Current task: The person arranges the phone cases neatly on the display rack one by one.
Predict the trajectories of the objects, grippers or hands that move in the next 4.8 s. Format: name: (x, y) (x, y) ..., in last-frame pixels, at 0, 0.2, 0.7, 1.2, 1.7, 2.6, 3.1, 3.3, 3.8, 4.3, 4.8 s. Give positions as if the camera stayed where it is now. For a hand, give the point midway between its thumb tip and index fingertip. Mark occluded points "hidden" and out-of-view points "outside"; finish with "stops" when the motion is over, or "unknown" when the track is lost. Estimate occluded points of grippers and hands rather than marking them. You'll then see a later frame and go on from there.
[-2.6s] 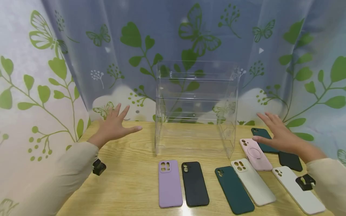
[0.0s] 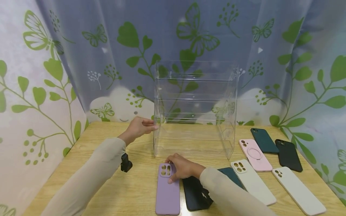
purple phone case: (168, 188) (168, 188) (167, 184) (169, 163) (168, 168) (169, 158) (187, 111) (193, 89) (194, 59) (192, 54) (188, 54)
right hand: (167, 169) (167, 169) (165, 158) (170, 146) (175, 150) (176, 149) (195, 107) (200, 88) (201, 60) (200, 53) (196, 56)

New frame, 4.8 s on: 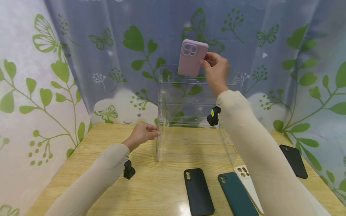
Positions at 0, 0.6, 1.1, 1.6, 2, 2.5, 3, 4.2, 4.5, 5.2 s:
right hand: (200, 60) (196, 60) (197, 63) (187, 59) (183, 68) (183, 71) (183, 74) (195, 166) (194, 169) (193, 172)

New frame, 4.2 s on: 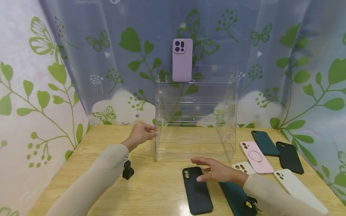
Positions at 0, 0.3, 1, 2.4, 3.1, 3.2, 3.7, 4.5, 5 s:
black phone case: (197, 190) (198, 190) (198, 191) (200, 136) (212, 85) (214, 79) (219, 59) (214, 64) (213, 64)
right hand: (193, 164) (192, 167) (192, 171) (208, 118) (222, 71) (223, 66) (228, 48) (222, 51) (223, 49)

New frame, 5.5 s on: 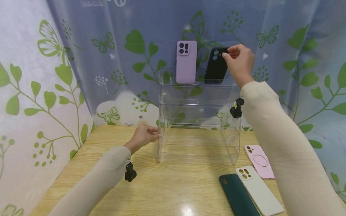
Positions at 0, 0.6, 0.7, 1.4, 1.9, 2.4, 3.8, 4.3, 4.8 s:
dark teal phone case: (238, 197) (238, 197) (238, 197) (238, 197) (238, 197) (238, 197) (235, 204) (232, 199) (224, 171)
right hand: (222, 54) (209, 71) (207, 73) (210, 74) (220, 102) (232, 160) (224, 185) (227, 172) (226, 147)

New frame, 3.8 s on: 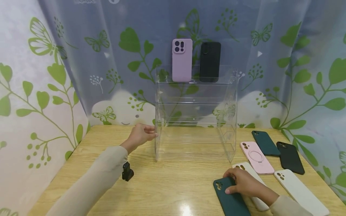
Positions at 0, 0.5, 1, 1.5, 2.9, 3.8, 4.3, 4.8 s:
dark teal phone case: (232, 200) (229, 195) (220, 168) (214, 135) (189, 80) (184, 84) stops
right hand: (221, 181) (224, 169) (223, 144) (221, 115) (198, 67) (191, 69) (189, 72) (187, 80)

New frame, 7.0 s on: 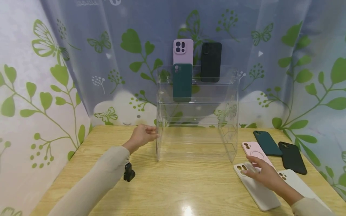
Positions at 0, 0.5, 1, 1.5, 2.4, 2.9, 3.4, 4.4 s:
cream white phone case: (256, 188) (252, 190) (252, 191) (249, 191) (241, 163) (231, 122) (227, 92) (215, 78)
right hand: (241, 160) (236, 167) (235, 168) (236, 171) (238, 142) (236, 109) (234, 81) (222, 70)

